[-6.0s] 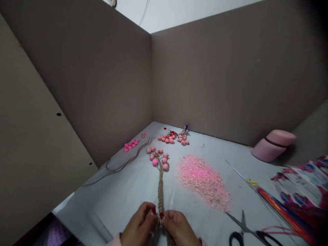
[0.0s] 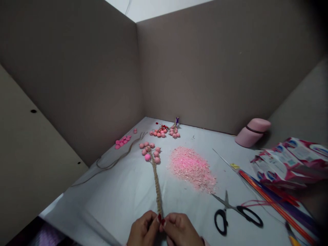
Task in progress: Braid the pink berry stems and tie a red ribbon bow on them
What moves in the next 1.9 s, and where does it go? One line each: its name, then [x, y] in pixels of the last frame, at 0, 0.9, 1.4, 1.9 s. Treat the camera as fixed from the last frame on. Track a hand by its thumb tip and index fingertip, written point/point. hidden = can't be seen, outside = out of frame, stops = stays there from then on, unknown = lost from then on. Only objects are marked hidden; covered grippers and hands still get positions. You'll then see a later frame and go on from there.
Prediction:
right hand: [159, 217]/[158, 230] [158, 213]/[162, 227] [156, 216]/[160, 226] [159, 212]/[161, 222]

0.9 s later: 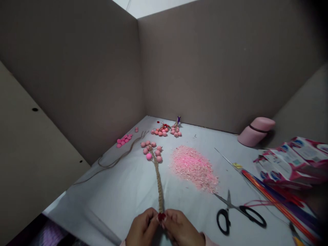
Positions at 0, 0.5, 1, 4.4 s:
right hand: [160, 213]/[164, 227] [157, 216]/[162, 225] [161, 212]/[163, 222] [162, 223]/[165, 231]

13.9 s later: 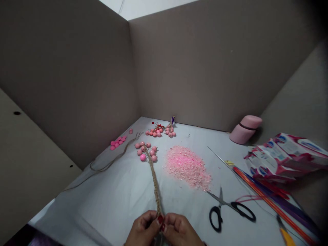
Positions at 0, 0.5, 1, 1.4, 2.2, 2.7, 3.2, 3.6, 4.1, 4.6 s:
braided twine bunch with pink berries: [155, 179] [156, 176] [157, 165] [161, 164] [158, 168] [157, 165] [156, 165] [159, 167] stops
left hand: [163, 218]/[164, 222] [160, 209]/[157, 221] [158, 187]/[159, 193] [161, 189]/[162, 190] [158, 192]/[162, 198] [154, 189]/[157, 192] [153, 189]/[156, 194] [154, 191]/[157, 198] [157, 193]/[160, 199] [157, 194]/[159, 202]
right hand: [161, 224]/[164, 231] [169, 201]/[166, 209] [164, 191]/[157, 197] [160, 194]/[156, 199] [159, 202]/[155, 213] [161, 198]/[162, 209] [158, 198]/[162, 206] [166, 193]/[169, 203] [159, 200]/[160, 209] [164, 207]/[163, 206]

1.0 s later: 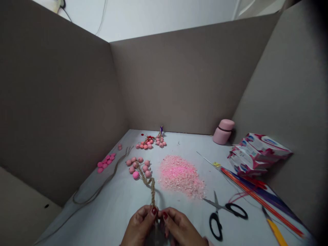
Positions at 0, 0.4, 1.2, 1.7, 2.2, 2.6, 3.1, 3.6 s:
left hand: [157, 208]/[159, 215] [160, 210]/[161, 210] [157, 214]/[163, 220] [153, 212]/[156, 214] [152, 212]/[155, 216] [153, 214]/[157, 221] [157, 216]/[160, 221] [156, 216]/[160, 226]
right hand: [164, 212]/[156, 220] [160, 217]/[156, 223] [160, 227]/[157, 241] [162, 220]/[164, 232] [158, 221]/[163, 229] [166, 213]/[171, 224] [160, 224]/[162, 234] [166, 230]/[164, 228]

